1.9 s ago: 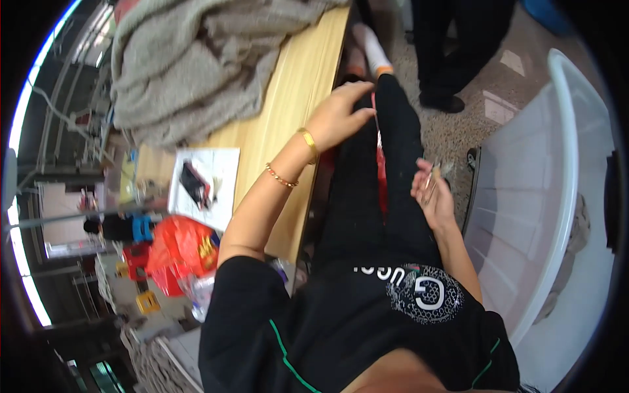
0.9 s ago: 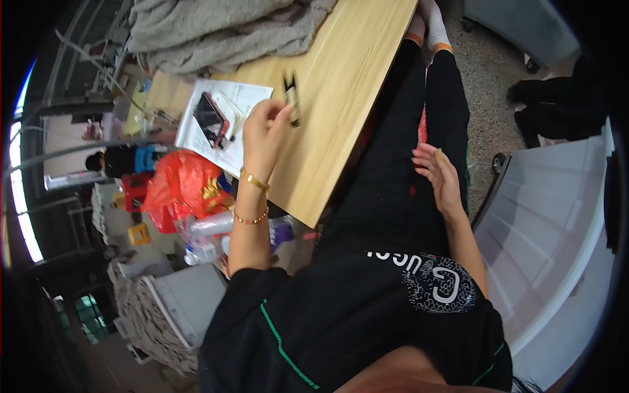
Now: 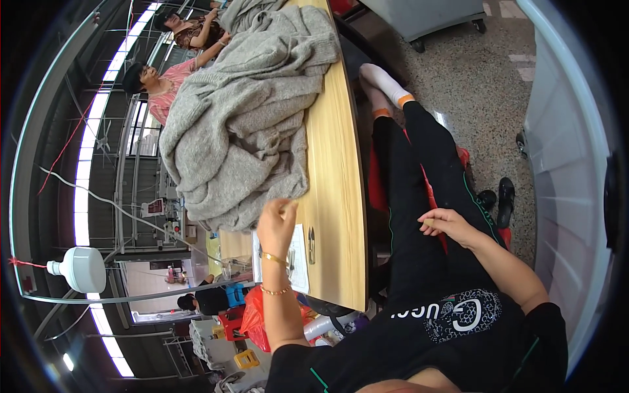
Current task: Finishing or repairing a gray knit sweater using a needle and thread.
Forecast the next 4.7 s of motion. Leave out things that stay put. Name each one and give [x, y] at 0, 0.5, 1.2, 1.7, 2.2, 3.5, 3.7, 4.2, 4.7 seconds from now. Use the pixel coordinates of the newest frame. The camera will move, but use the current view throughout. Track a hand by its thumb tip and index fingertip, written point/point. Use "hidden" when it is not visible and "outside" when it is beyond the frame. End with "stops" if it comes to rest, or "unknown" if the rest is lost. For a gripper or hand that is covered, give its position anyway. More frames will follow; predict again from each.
gray knit sweater with sparkly buttons: [231, 138] [231, 138] [231, 138] [223, 109] [225, 186] [380, 239] [382, 262] [399, 251] [408, 241]
left hand: [294, 205]/[286, 203] [282, 140]/[280, 141] [251, 107]/[228, 105] [139, 165]/[148, 137] [193, 196]/[196, 170] [346, 300]/[351, 281] [344, 312]/[351, 295] [270, 321]/[273, 306] [376, 286]/[367, 253]
right hand: [429, 220]/[421, 221] [428, 219]/[421, 221] [427, 217]/[420, 219] [428, 222]/[422, 217] [241, 143]/[224, 87] [285, 209]/[286, 172] [342, 225]/[327, 207] [364, 194]/[365, 177] [375, 181]/[385, 176]

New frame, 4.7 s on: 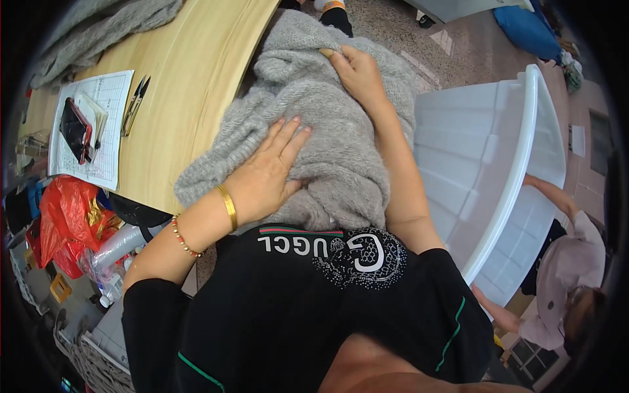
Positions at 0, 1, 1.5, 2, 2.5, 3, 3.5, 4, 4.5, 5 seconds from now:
gray knit sweater with sparkly buttons: [314, 138] [355, 108] [377, 102] [369, 131] [289, 129] [274, 127] [260, 124] [280, 116] [288, 130] [282, 130]
left hand: [300, 181]/[306, 131] [355, 138]/[364, 126] [251, 79]/[246, 55] unknown
right hand: [330, 57]/[337, 59] [447, 124]/[422, 116] [551, 113]/[535, 75] [371, 253]/[357, 234] [325, 160]/[304, 160] [242, 21]/[243, 3] [265, 4]/outside [388, 90]/[371, 54] [260, 96]/[262, 88] [280, 93]/[274, 83]

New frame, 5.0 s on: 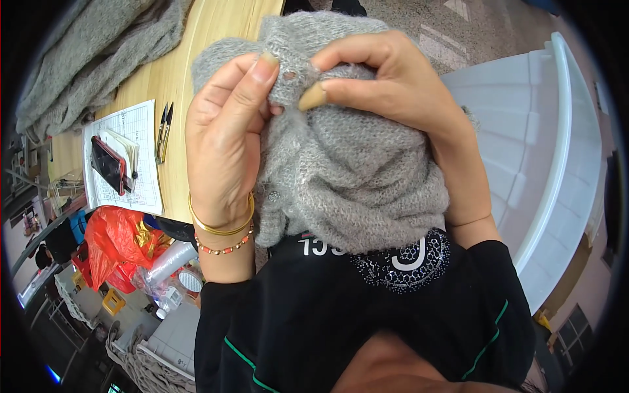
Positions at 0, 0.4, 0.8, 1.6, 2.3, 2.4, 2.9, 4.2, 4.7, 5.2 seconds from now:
gray knit sweater with sparkly buttons: [339, 147] [347, 144] [337, 148] [327, 152] [299, 160] [298, 157] [302, 160] [297, 162] stops
left hand: [259, 57]/[278, 52] [264, 57]/[281, 53] [277, 76]/[281, 43] [275, 114]/[248, 66] [243, 125]/[224, 91] [238, 128]/[224, 102] [242, 142]/[237, 123] [250, 161]/[241, 143] [254, 159]/[249, 146] [257, 158]/[251, 144]
right hand: [326, 92]/[315, 78] [378, 94]/[346, 73] [363, 88]/[331, 75] [345, 85]/[309, 77] [282, 86]/[216, 62] [284, 104]/[218, 74] [296, 107]/[259, 95] [318, 129]/[283, 120] [312, 131]/[254, 123] [307, 123]/[253, 124]

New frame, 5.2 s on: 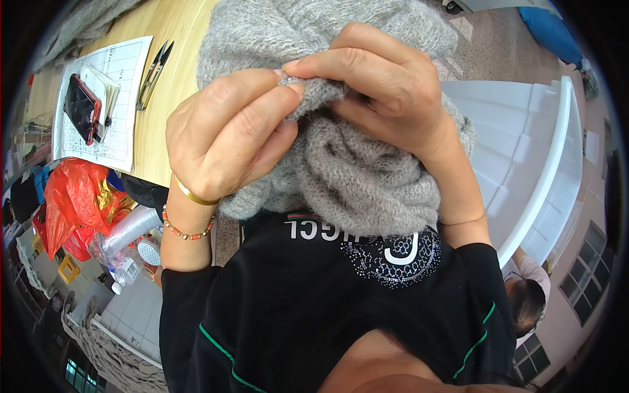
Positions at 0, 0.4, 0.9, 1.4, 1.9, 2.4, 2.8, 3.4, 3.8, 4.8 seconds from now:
gray knit sweater with sparkly buttons: [329, 128] [337, 124] [333, 116] [344, 124] [339, 126] [340, 121] [347, 121] [342, 129] [358, 111] [382, 113]
left hand: [279, 110]/[292, 87] [293, 111]/[301, 90] [281, 99]/[290, 65] [285, 111]/[286, 83] [286, 104]/[284, 78] [307, 106]/[299, 83] [297, 105]/[319, 89] [299, 101]/[318, 87] [228, 43]/[234, 19] [321, 15]/[327, 7]
right hand: [342, 87]/[296, 67] [361, 94]/[338, 70] [355, 93]/[335, 67] [356, 95]/[355, 81] [352, 102]/[337, 76] [368, 106]/[342, 84] [363, 84]/[336, 56] [365, 95]/[331, 56] [437, 52]/[436, 18] [375, 44]/[379, 19]

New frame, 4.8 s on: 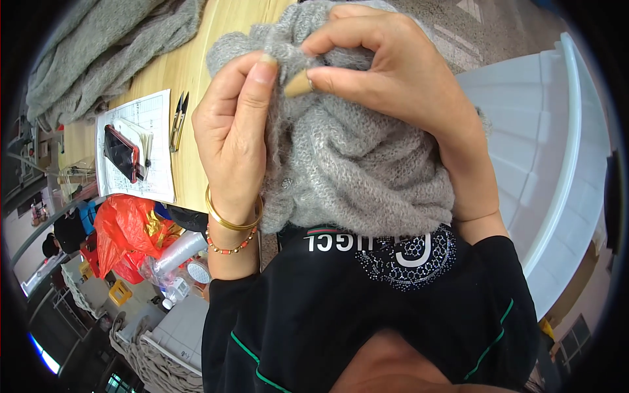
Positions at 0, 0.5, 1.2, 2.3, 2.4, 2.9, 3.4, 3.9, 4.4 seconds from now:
gray knit sweater with sparkly buttons: [344, 133] [340, 136] [329, 130] [361, 116] [361, 122] [352, 142] [345, 138] [334, 133] [320, 133]
left hand: [267, 68]/[275, 55] [251, 81]/[249, 68] [213, 87]/[223, 64] [241, 58]/[258, 42] [249, 49]/[271, 31] [314, 76]/[325, 63] [313, 105]/[312, 68] [314, 107]/[295, 68] [288, 115]/[285, 88]
right hand: [318, 75]/[319, 49] [319, 69]/[325, 55] [327, 79]/[326, 66] [446, 43]/[433, 13] [422, 67]/[403, 43] [352, 108]/[345, 97] [349, 107]/[348, 100] [350, 90]/[334, 83] [324, 78]/[288, 54]

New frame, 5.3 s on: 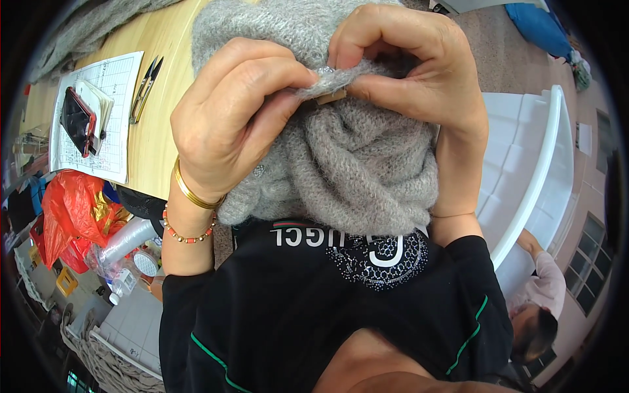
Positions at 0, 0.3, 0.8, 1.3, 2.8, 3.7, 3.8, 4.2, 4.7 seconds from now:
gray knit sweater with sparkly buttons: [329, 123] [329, 124] [332, 123] [335, 124] [360, 115] [354, 129] [353, 124] [355, 124] [363, 126]
left hand: [290, 87]/[305, 71] [291, 94]/[304, 77] [297, 86]/[298, 73] [307, 101]/[320, 89] [238, 40]/[256, 25] [302, 42]/[304, 31] [297, 41]/[302, 31] [301, 48]/[319, 33] [339, 63]/[336, 32]
right hand: [355, 76]/[359, 66] [353, 78]/[356, 62] [356, 80]/[329, 40] [344, 63]/[320, 51] [454, 49]/[446, 44] [339, 68]/[336, 54] [341, 68]/[337, 59] [359, 81]/[353, 58] [401, 84]/[390, 60]

